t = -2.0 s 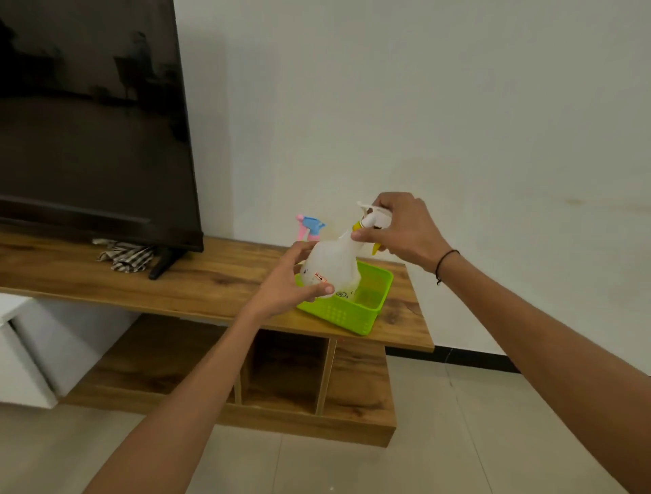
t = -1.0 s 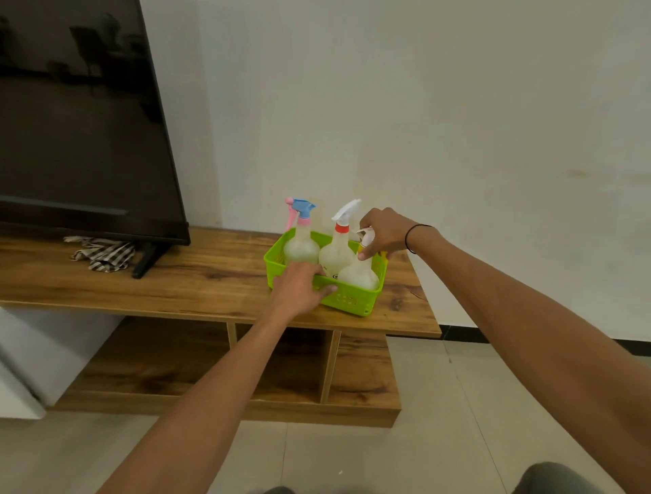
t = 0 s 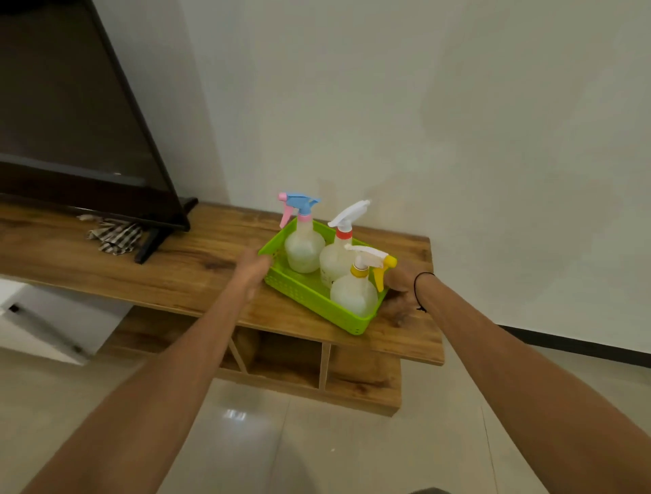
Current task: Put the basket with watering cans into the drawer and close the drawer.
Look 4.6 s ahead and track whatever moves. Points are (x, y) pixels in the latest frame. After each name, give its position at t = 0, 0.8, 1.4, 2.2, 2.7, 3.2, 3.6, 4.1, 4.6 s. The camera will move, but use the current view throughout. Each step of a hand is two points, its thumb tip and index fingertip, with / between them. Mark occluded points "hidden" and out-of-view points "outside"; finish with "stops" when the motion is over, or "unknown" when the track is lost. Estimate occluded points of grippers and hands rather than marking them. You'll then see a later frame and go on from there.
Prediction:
spray bottle with white and yellow trigger: (355, 290) (204, 184) (35, 313) outside outside outside outside outside outside
green plastic basket: (323, 281) (29, 4) outside outside outside outside outside outside outside
white drawer: (28, 334) (28, 334) (28, 334) (28, 334) (28, 334) (28, 334) (28, 334) outside outside
spray bottle with blue and pink trigger: (304, 243) outside outside outside outside outside outside outside outside
spray bottle with white trigger and red collar: (339, 257) outside outside outside outside outside outside outside outside
left hand: (266, 268)/(281, 261) outside outside outside outside outside outside outside outside
right hand: (385, 284)/(377, 283) (240, 162)/(279, 155) (108, 261)/(125, 243) outside outside outside outside outside outside

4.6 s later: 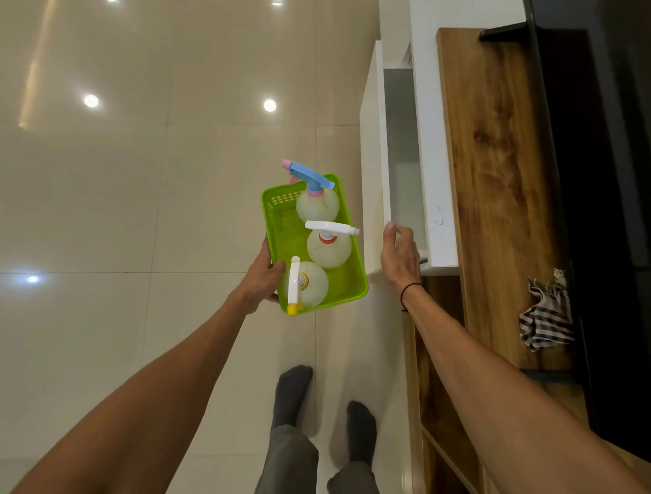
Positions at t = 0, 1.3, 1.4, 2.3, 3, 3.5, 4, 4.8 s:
spray bottle with white and yellow trigger: (305, 282) (290, 242) (285, 237) (349, 177) (355, 190) stops
green plastic basket: (314, 243) (304, 205) (299, 200) (365, 143) (364, 163) stops
white drawer: (395, 168) (367, 162) (367, 162) (367, 162) (367, 162) (367, 162) (367, 162) (364, 149)
spray bottle with blue and pink trigger: (317, 202) (309, 162) (306, 156) (374, 97) (370, 130) (368, 140) stops
spray bottle with white trigger and red collar: (329, 244) (319, 207) (315, 203) (377, 150) (375, 169) stops
left hand: (287, 259)/(281, 231) (273, 218)/(271, 190) (270, 213)/(268, 183) (329, 157)/(325, 135) (338, 173)/(334, 159) (336, 172)/(333, 168) (337, 166)/(329, 169) (320, 160)/(309, 171)
right hand: (391, 223)/(397, 227) (351, 195)/(333, 218) (348, 188)/(324, 214) (402, 145)/(396, 147) (391, 163)/(386, 164) (394, 166)/(386, 172) (402, 170)/(394, 178) (389, 169)/(377, 178)

